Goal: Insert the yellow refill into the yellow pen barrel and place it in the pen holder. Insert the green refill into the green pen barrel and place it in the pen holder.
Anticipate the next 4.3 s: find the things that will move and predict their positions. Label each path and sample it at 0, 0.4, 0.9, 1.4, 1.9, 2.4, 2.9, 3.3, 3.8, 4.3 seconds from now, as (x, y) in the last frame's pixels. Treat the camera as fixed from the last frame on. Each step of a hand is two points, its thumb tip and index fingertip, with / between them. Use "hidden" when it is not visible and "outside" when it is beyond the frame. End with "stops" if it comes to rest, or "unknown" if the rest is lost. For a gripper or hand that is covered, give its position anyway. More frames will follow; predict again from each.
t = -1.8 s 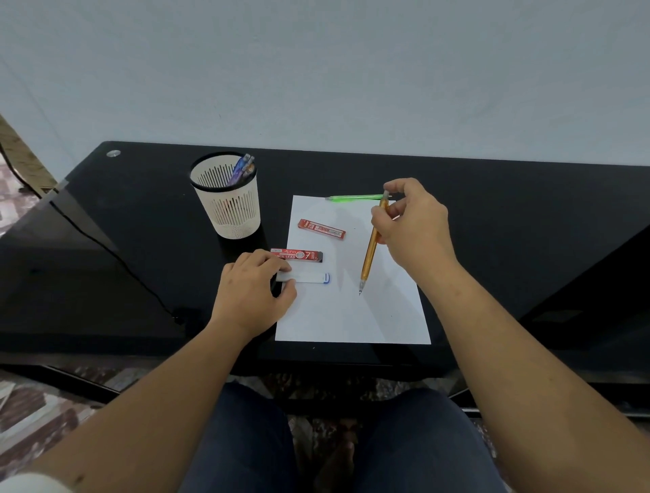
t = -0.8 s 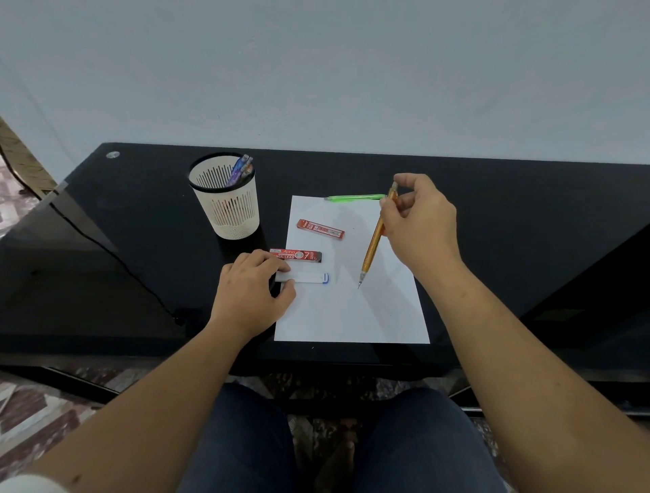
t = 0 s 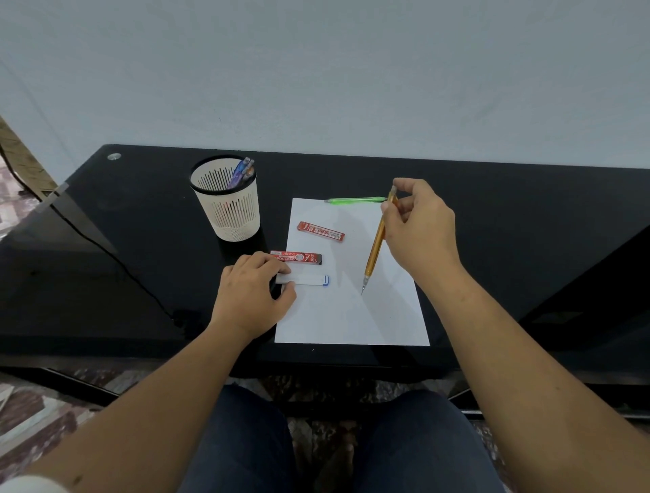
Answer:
yellow mechanical pencil: (378, 240) (379, 241) (377, 219) (255, 142) (222, 177) (233, 174) stops
green mechanical pencil: (359, 200) (359, 200) (359, 200) (359, 200) (359, 200) (359, 200) (359, 200) (359, 200) (348, 200) (355, 234)
left hand: (290, 283)/(285, 274) (289, 285)/(285, 273) (270, 268)/(263, 255) (172, 219)/(163, 198) (183, 200)/(181, 181) (226, 205)/(222, 190) (315, 280)/(315, 277) (324, 216)/(322, 213) (329, 195)/(330, 190) (325, 233)/(326, 230)
right hand: (386, 202)/(392, 181) (386, 204)/(394, 182) (393, 191)/(405, 168) (283, 124)/(288, 112) (231, 152)/(230, 147) (303, 187)/(301, 176) (365, 272)/(360, 268) (370, 215)/(367, 209) (375, 195)/(364, 195) (378, 231)/(370, 228)

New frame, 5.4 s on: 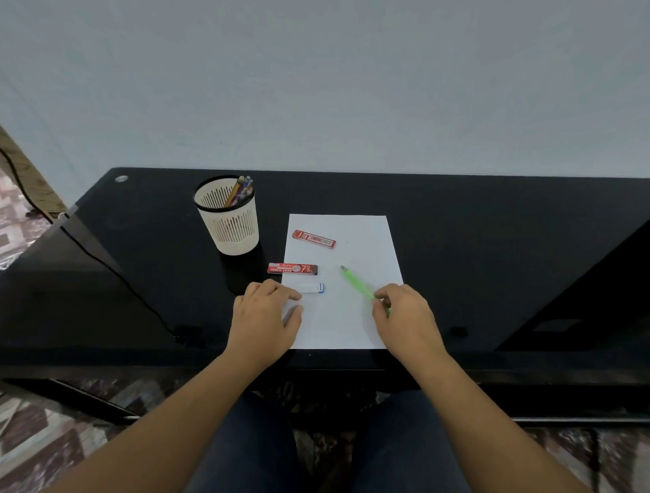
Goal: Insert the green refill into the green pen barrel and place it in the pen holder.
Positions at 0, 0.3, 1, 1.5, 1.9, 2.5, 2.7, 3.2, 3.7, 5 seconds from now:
green mechanical pencil: (364, 288) (358, 287) (344, 301) (328, 297) (324, 295) (317, 293) (317, 294) (317, 295) (316, 294) (322, 303)
right hand: (377, 298)/(376, 295) (365, 294)/(366, 291) (368, 295)/(362, 293) (351, 297)/(346, 287) (362, 300)/(356, 292) (378, 295)/(374, 288) (379, 296)/(373, 286) (376, 293)/(366, 284) (366, 301)/(365, 284) (354, 309)/(352, 294)

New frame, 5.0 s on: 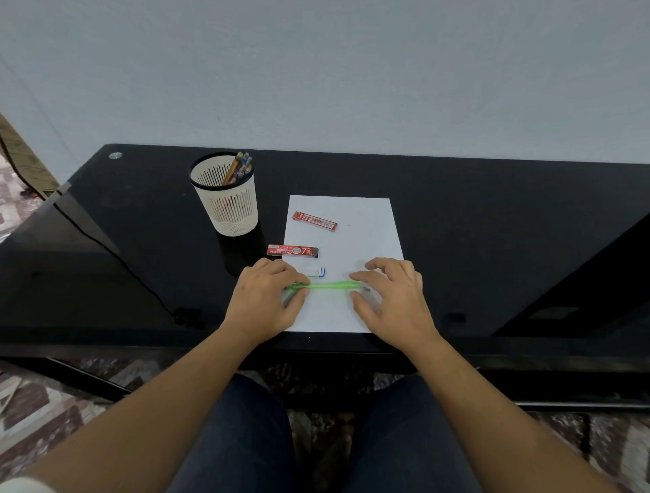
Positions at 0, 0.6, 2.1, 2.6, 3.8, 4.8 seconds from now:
red lead case with black cap: (292, 250) (294, 251) (323, 276) (324, 276) (319, 276) (316, 272)
left hand: (306, 289)/(305, 283) (289, 249)/(289, 239) (312, 281)/(307, 266) (308, 280)/(307, 265) (292, 269)/(305, 257) (294, 266)/(300, 255)
right hand: (355, 292)/(353, 277) (355, 291)/(355, 275) (351, 283)/(351, 268) (356, 285)/(351, 271) (348, 295)/(350, 251) (348, 295)/(344, 260)

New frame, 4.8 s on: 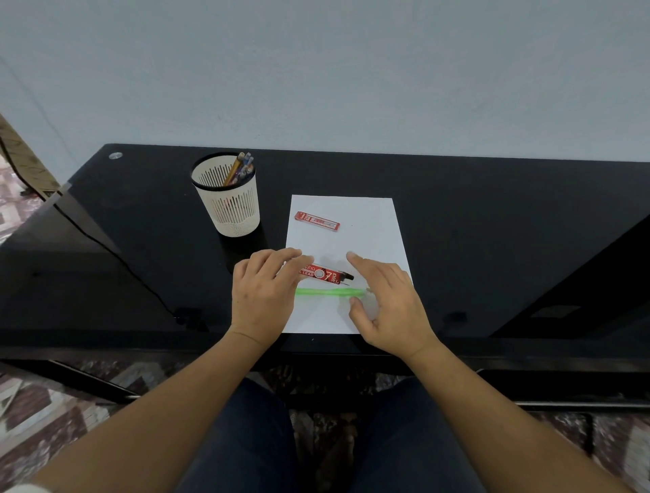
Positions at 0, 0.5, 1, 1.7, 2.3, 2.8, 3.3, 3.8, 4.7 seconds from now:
red lead case with black cap: (319, 273) (319, 271) (318, 270) (293, 249) (303, 257) (304, 247) (334, 275) (341, 284) (319, 257)
thin pencil lead: hidden (351, 280) (353, 279) (367, 270) (364, 272) (364, 271) (378, 258) (373, 263) (358, 273)
left hand: (297, 268)/(303, 256) (300, 268)/(302, 256) (300, 269)/(301, 257) (291, 264)/(280, 253) (287, 269)/(289, 250) (294, 251)/(299, 238) (321, 275)/(329, 259) (329, 286)/(335, 269) (322, 267)/(326, 257)
right hand: (352, 297)/(347, 261) (356, 285)/(357, 276) (362, 282)/(360, 278) (382, 275)/(377, 277) (378, 277)/(375, 278) (378, 277)/(375, 277) (388, 270)/(387, 270) (383, 272)/(381, 272) (371, 278)/(367, 277)

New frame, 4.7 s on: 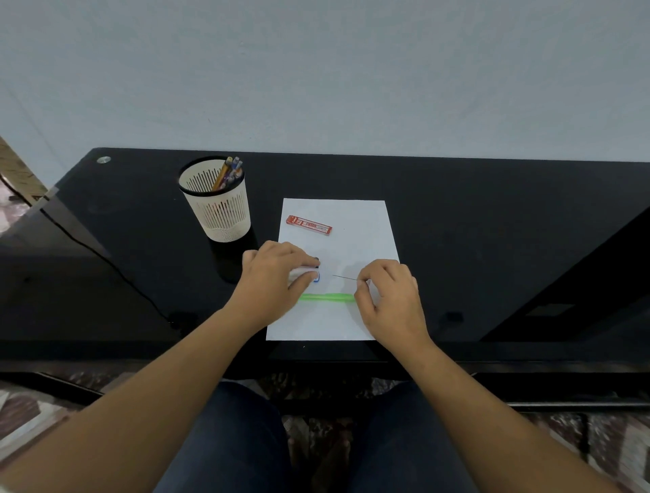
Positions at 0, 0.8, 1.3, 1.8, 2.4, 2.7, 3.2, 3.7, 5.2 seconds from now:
green mechanical pencil: (321, 297) (318, 298) (303, 275) stops
red lead case with black cap: (310, 262) (294, 262) stops
left hand: (313, 272)/(317, 262) (326, 297)/(322, 283) (287, 280)/(289, 273) (287, 275)/(289, 271) stops
right hand: (363, 283)/(359, 282) (361, 282)/(357, 280) (368, 279)/(363, 279) (365, 281)/(362, 279) (366, 278)/(361, 278) (362, 280)/(358, 279) (359, 282)/(356, 278) (360, 282)/(355, 279) (348, 285)/(368, 247)

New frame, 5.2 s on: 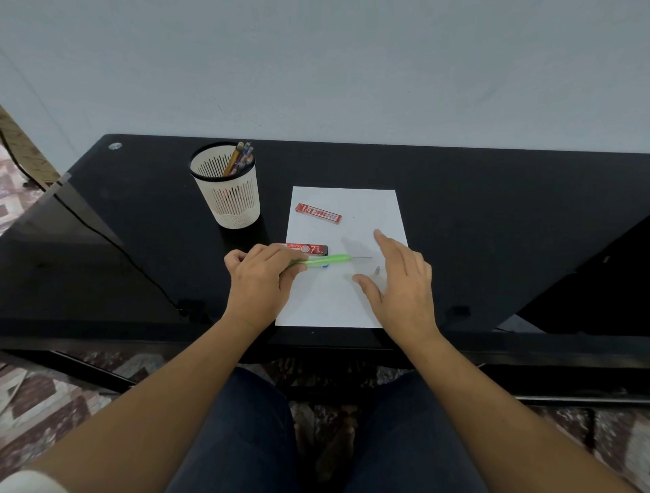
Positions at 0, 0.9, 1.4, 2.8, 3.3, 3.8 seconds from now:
small pencil end cap: (377, 270) hidden hidden hidden (368, 266) (359, 267)
right hand: (357, 273)/(379, 235) (377, 283)/(379, 271) (372, 278)/(372, 281) (379, 269)/(373, 255) (371, 272)/(367, 269) (369, 272)/(367, 268)

